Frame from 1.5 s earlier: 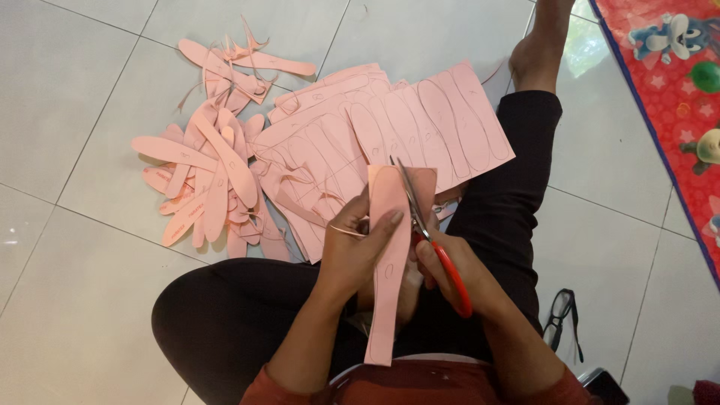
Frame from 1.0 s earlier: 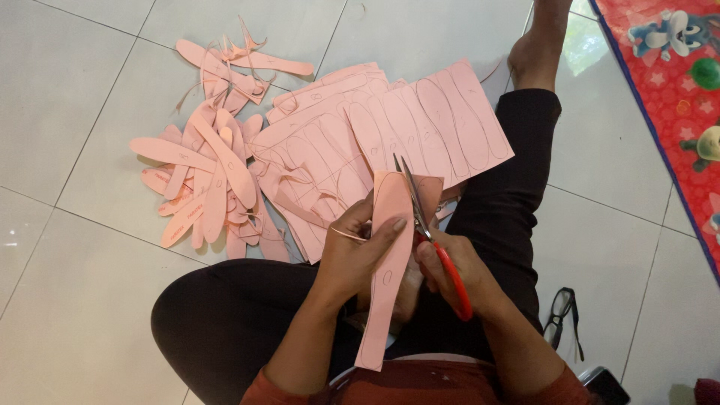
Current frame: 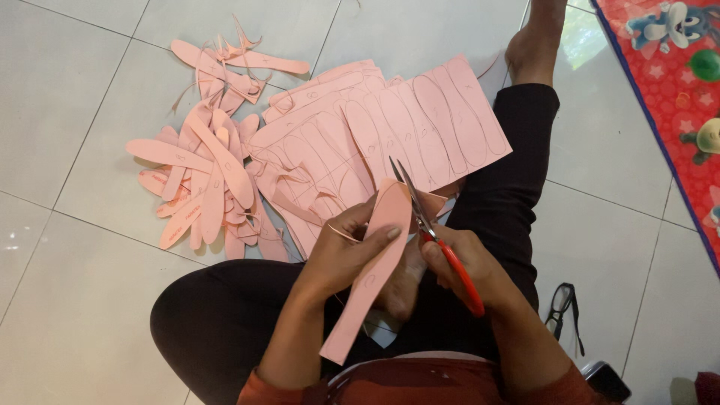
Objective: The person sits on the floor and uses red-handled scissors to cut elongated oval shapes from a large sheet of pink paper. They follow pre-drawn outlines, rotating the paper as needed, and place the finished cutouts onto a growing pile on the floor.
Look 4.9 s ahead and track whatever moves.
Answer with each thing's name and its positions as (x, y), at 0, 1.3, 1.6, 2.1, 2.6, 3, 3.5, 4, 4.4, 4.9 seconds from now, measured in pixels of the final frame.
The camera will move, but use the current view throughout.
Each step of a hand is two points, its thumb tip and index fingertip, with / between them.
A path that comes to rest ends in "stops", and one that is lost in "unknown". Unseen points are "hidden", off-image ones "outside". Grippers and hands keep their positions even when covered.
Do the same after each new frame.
red-handled scissors: (433, 236) (436, 214) (436, 216) (446, 208) (421, 224) (426, 226) (422, 233) (414, 238) (413, 241) (412, 245)
long pink paper cutout: (372, 271) (349, 232) (339, 227) (350, 181) (318, 218) (317, 209) (302, 189) (294, 159) (292, 154) (293, 144)
left hand: (396, 229)/(395, 199) (378, 212)/(385, 233) (368, 210)/(377, 215) (401, 246)/(364, 194) (391, 204)/(397, 209) (390, 201)/(399, 199) (374, 196)/(384, 197) (359, 190)/(352, 184) (364, 191)/(346, 176) (361, 189)/(349, 172)
right hand: (426, 244)/(419, 255) (433, 216)/(410, 229) (434, 219)/(416, 238) (457, 206)/(425, 234) (417, 229)/(393, 223) (423, 234)/(397, 231) (414, 239)/(405, 253) (409, 246)/(416, 266) (407, 258)/(390, 244) (407, 253)/(408, 267)

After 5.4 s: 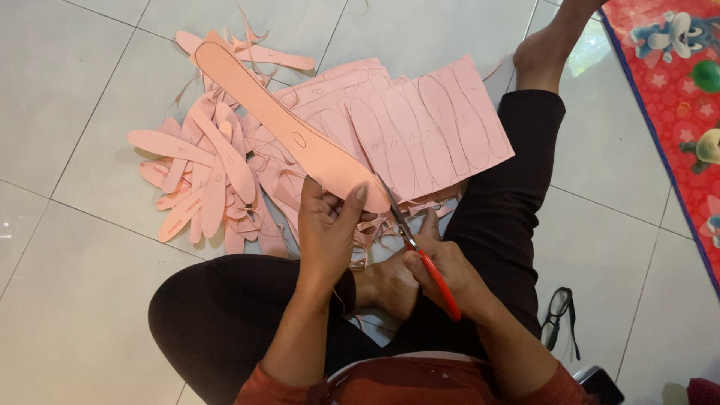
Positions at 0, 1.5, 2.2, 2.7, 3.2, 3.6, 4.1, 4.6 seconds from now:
long pink paper cutout: (298, 137) (323, 134) (351, 145) (351, 144) (356, 156) (376, 166) (370, 164) (365, 165)
left hand: (362, 187)/(352, 171) (357, 183)/(364, 177) (381, 199)/(380, 183) (378, 199)/(376, 181) (370, 194)/(356, 168) (387, 204)/(375, 175) (381, 200)/(369, 175) (366, 189)/(355, 158)
right hand: (407, 251)/(414, 267) (406, 249)/(417, 270) (407, 248)/(408, 252) (409, 246)/(417, 264) (404, 256)/(408, 257) (412, 255)/(405, 241) (414, 250)/(418, 214) (413, 254)/(417, 254)

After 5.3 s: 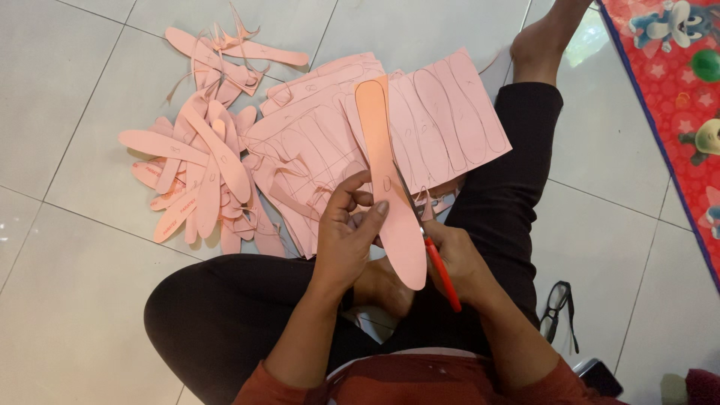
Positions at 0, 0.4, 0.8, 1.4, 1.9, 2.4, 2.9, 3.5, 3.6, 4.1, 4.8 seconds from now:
long pink paper cutout: (387, 185) (387, 183) (382, 199) (396, 212) (392, 213) (408, 246) (407, 242) (408, 262) (413, 273) (418, 278) (396, 285)
left hand: (383, 207)/(372, 176) (385, 205)/(374, 173) (376, 195)/(366, 170) (390, 204)/(381, 180) (380, 191)/(374, 172) (395, 206)/(388, 193) (392, 201)/(386, 190) (385, 194)/(380, 189) (396, 201)/(391, 196) (400, 203)/(395, 198) (388, 192)/(390, 193)
right hand: (414, 243)/(413, 243) (406, 246)/(405, 239) (402, 253)/(400, 241) (402, 250)/(405, 239) (400, 257)/(400, 239) (399, 258)/(402, 220) (406, 246)/(409, 239) (406, 252)/(401, 228) (405, 253)/(404, 221) (403, 253)/(400, 224) (408, 251)/(405, 247)

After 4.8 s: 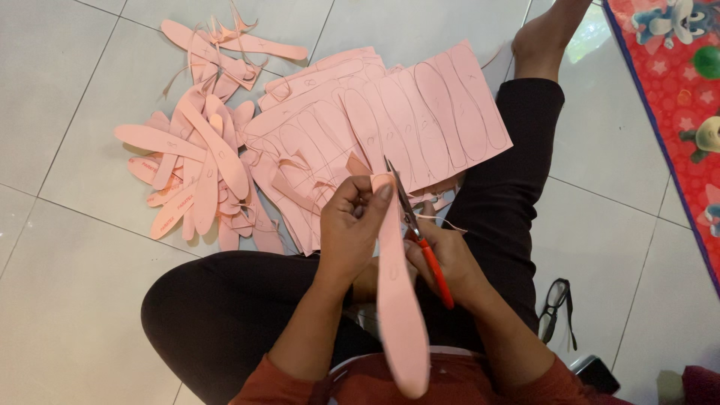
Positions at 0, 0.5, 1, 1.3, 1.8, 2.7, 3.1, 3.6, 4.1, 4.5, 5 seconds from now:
long pink paper cutout: (395, 282) (398, 294) (391, 293) (373, 294) (347, 297) (332, 262) (327, 263) (306, 247) (297, 228) (293, 227) (277, 196)
left hand: (387, 189)/(390, 190) (403, 199)/(402, 201) (401, 201)/(400, 197) (392, 203)/(394, 201) (380, 212)/(382, 207) (385, 193)/(408, 194) (389, 200)/(406, 199) (379, 199)/(390, 198) (394, 195)/(386, 177) (395, 197)/(390, 182) (382, 199)/(370, 173)
right hand: (407, 248)/(405, 244) (406, 245)/(396, 218) (410, 247)/(395, 225) (407, 251)/(404, 239) (410, 257)/(413, 253) (405, 231)/(393, 216) (414, 233)/(391, 222) (409, 237)/(403, 242) (402, 242)/(393, 212) (411, 242)/(393, 215) (413, 250)/(403, 234)

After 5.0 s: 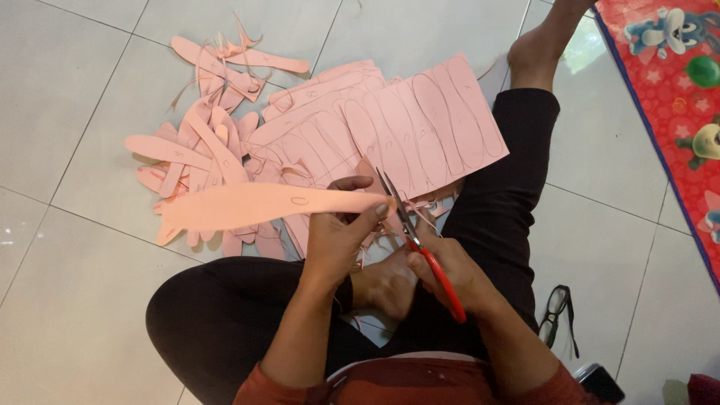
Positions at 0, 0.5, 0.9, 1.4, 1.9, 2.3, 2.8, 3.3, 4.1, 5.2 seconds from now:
red-handled scissors: (415, 244) (414, 241) (413, 244) (411, 248) (409, 219) (397, 209) (418, 212) (425, 211) (412, 227) (419, 230)
long pink paper cutout: (279, 202) (284, 174) (286, 161) (287, 152) (254, 144) (262, 181) stops
pink paper strip with drawn outline: (375, 183) (375, 183) (375, 183) (375, 183) (375, 183) (375, 183) (359, 191) (333, 189) (355, 221) (391, 234)
left hand: (382, 206)/(370, 181) (386, 208)/(368, 182) (383, 208)/(363, 174) (376, 212)/(355, 171) (342, 183)/(308, 151) (375, 212)/(362, 200) (364, 190)/(360, 176) (333, 177)/(328, 162) (357, 196)/(344, 165) (386, 211)/(373, 176)
right hand: (413, 256)/(403, 240) (407, 258)/(400, 243) (408, 256)/(399, 239) (404, 261)/(416, 271) (403, 226)/(422, 227) (392, 225)/(411, 213) (390, 233)/(400, 222) (406, 239)/(409, 223) (399, 244)/(393, 225) (409, 234)/(412, 253)

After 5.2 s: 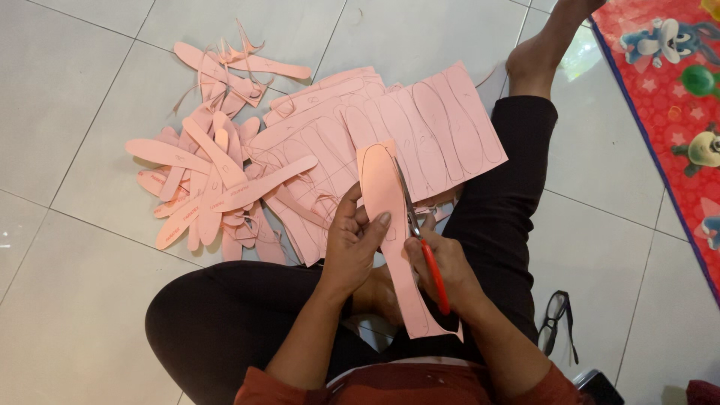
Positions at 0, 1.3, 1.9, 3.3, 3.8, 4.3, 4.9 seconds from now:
red-handled scissors: (419, 235) (425, 235) (426, 234) (437, 222) (425, 229) (419, 233) (409, 241)
pink paper strip with drawn outline: (394, 239) (395, 258) (382, 261) (354, 207) (332, 230) (313, 212) (295, 191)
left hand: (386, 216)/(373, 181) (399, 219)/(397, 192) (392, 224)/(390, 191) (403, 207)/(412, 226) (379, 210)/(388, 207) (362, 200)/(367, 192) (367, 198)/(352, 186)
right hand: (409, 239)/(412, 258) (416, 241)/(408, 249) (418, 241)/(418, 259) (439, 231)/(411, 245) (427, 237)/(394, 240) (420, 239)/(400, 256) (406, 252)/(401, 264)

